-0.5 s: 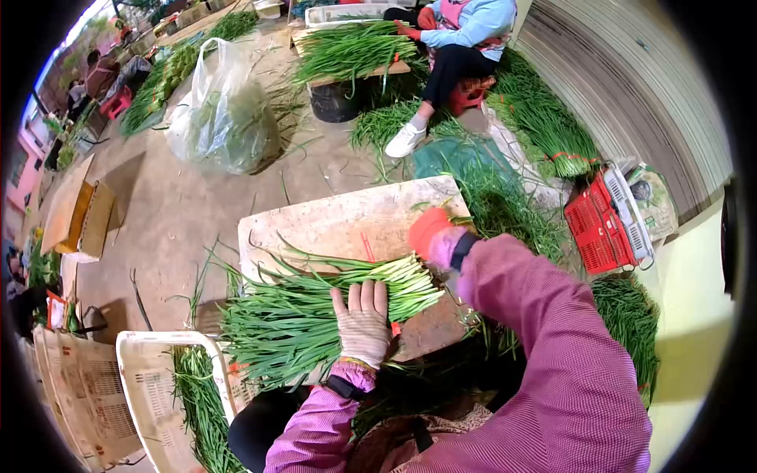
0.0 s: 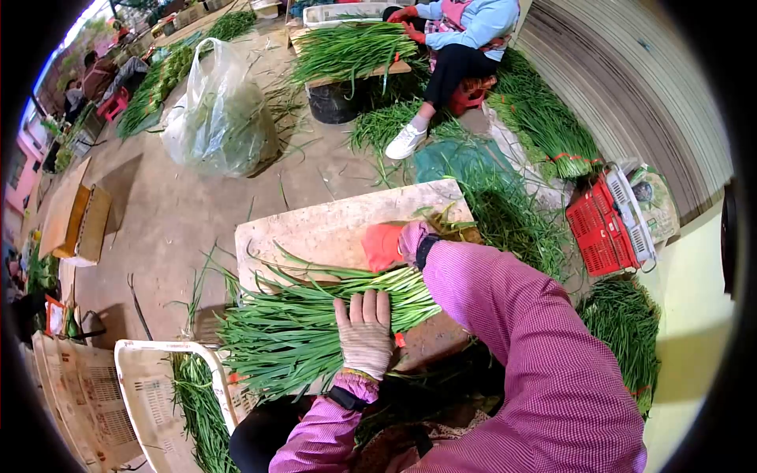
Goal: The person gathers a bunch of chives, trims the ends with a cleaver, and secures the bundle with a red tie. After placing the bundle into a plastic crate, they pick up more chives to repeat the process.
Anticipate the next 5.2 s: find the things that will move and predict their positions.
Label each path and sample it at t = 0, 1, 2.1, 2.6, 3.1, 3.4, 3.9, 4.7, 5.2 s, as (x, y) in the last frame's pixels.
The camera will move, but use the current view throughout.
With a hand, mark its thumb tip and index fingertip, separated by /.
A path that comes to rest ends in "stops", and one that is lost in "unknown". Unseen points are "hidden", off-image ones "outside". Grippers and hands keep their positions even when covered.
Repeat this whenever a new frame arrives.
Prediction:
bunch of green chives: (322, 324) (338, 325) (327, 318) (319, 328) (316, 330) (315, 325) (320, 323) (317, 324) (329, 334)
cleaver with black handle: hidden (442, 234) (416, 217) (431, 221) stops
red tie: (399, 337) (399, 337) (399, 337) (399, 337) (415, 360) (423, 356) (414, 346) (403, 333) (432, 339)
left hand: (392, 324)/(380, 290) (392, 319)/(383, 289) (388, 315)/(382, 286) (383, 319)/(382, 292) (390, 319)/(379, 277) (388, 319)/(380, 275) (390, 311)/(381, 276) (396, 320)/(377, 282) (396, 317)/(393, 317)
right hand: (372, 257)/(369, 252) (480, 247)/(481, 260) (430, 216)/(433, 206) (379, 285)/(376, 286) (390, 301)/(390, 299) (408, 303)/(398, 291) (375, 309)/(378, 308) (379, 299)/(380, 294) (387, 300)/(389, 298)

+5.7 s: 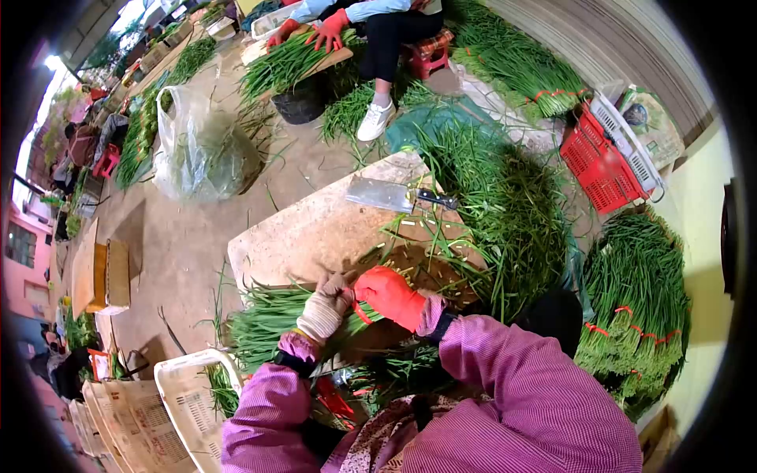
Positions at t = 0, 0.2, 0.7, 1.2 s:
right hand: (357, 289)/(360, 290) (355, 286)/(356, 288) (352, 307)/(355, 305) (352, 313)/(355, 312)

